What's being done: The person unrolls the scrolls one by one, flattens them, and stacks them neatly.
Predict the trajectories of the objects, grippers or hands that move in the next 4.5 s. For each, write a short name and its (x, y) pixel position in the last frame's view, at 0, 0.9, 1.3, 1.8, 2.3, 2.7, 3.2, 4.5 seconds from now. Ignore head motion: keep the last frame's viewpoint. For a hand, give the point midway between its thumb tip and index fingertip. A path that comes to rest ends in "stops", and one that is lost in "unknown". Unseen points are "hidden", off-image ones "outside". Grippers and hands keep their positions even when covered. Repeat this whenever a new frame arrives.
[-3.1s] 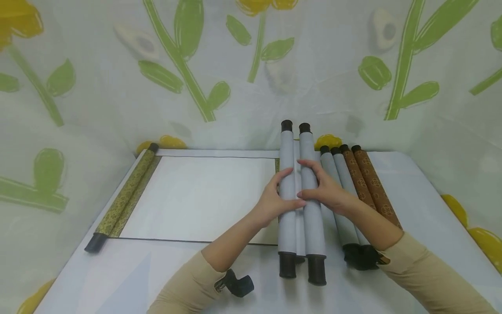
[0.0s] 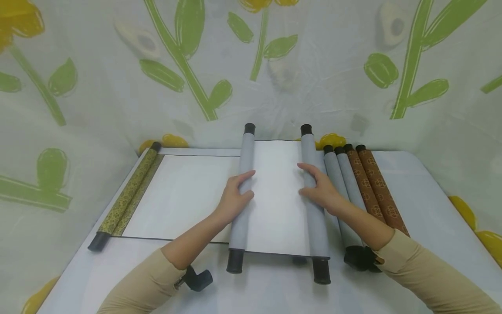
grey scroll with black end caps: (278, 196) (275, 195) (273, 195) (271, 195) (270, 195) (268, 194) (266, 194) (257, 195)
left hand: (251, 183) (243, 182) (244, 184) (234, 184) (234, 185) (226, 183) (224, 185) (205, 183)
right hand: (299, 178) (304, 178) (298, 181) (305, 178) (302, 180) (309, 177) stops

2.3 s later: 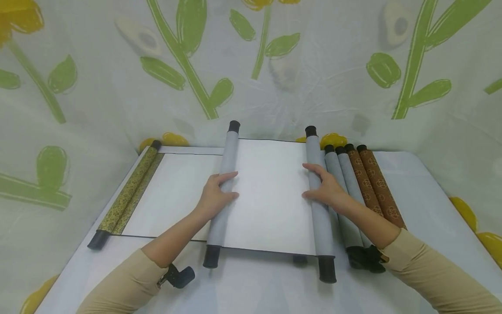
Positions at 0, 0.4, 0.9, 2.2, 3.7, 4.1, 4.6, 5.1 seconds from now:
grey scroll with black end caps: (271, 194) (269, 194) (266, 194) (258, 194) (249, 195) (246, 192) (243, 192) (239, 190)
left hand: (235, 184) (226, 183) (225, 184) (205, 182) (189, 182) (178, 180) (175, 181) (164, 177)
right hand: (303, 180) (310, 177) (305, 180) (308, 178) (304, 178) (309, 174) (304, 174) (309, 171)

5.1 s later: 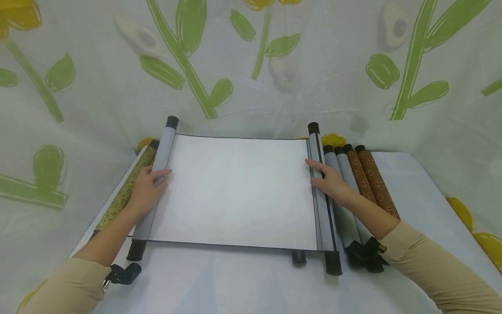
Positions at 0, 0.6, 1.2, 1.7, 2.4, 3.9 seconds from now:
grey scroll with black end caps: (238, 190) (234, 189) (232, 189) (228, 187) (228, 192) (227, 197)
left hand: (163, 177) (158, 174) (154, 173) (144, 168) (143, 173) (150, 182)
right hand: (308, 171) (308, 172) (309, 171) (305, 169) (301, 174) (301, 180)

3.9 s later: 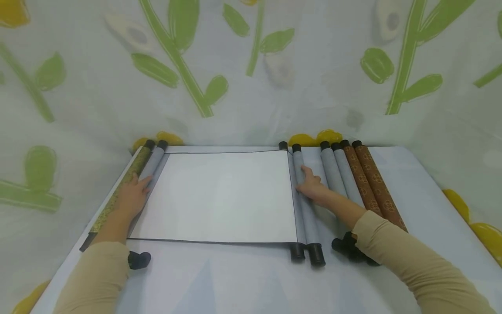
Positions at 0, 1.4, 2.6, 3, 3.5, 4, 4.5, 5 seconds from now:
left hand: (146, 182) (190, 162) (241, 167) (269, 177) (296, 186) (317, 189) (331, 184) (342, 194)
right hand: (298, 177) (309, 166) (340, 181) (339, 183) (337, 183) unknown

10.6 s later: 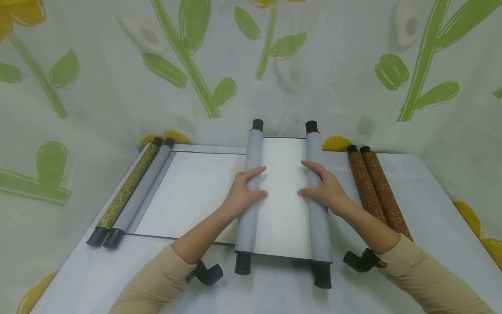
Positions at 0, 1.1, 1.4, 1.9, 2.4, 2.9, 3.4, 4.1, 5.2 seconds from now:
grey scroll with black end caps: (283, 196) (280, 198) (279, 198) (277, 199) (275, 198) (274, 198) (272, 196) stops
left hand: (263, 180) (249, 181) (245, 179) (242, 181) (231, 179) (230, 180) (220, 178) (214, 180) (208, 178)
right hand: (302, 177) (308, 177) (312, 176) (309, 178) (317, 176) (314, 178) (320, 176) (321, 176) (324, 173)

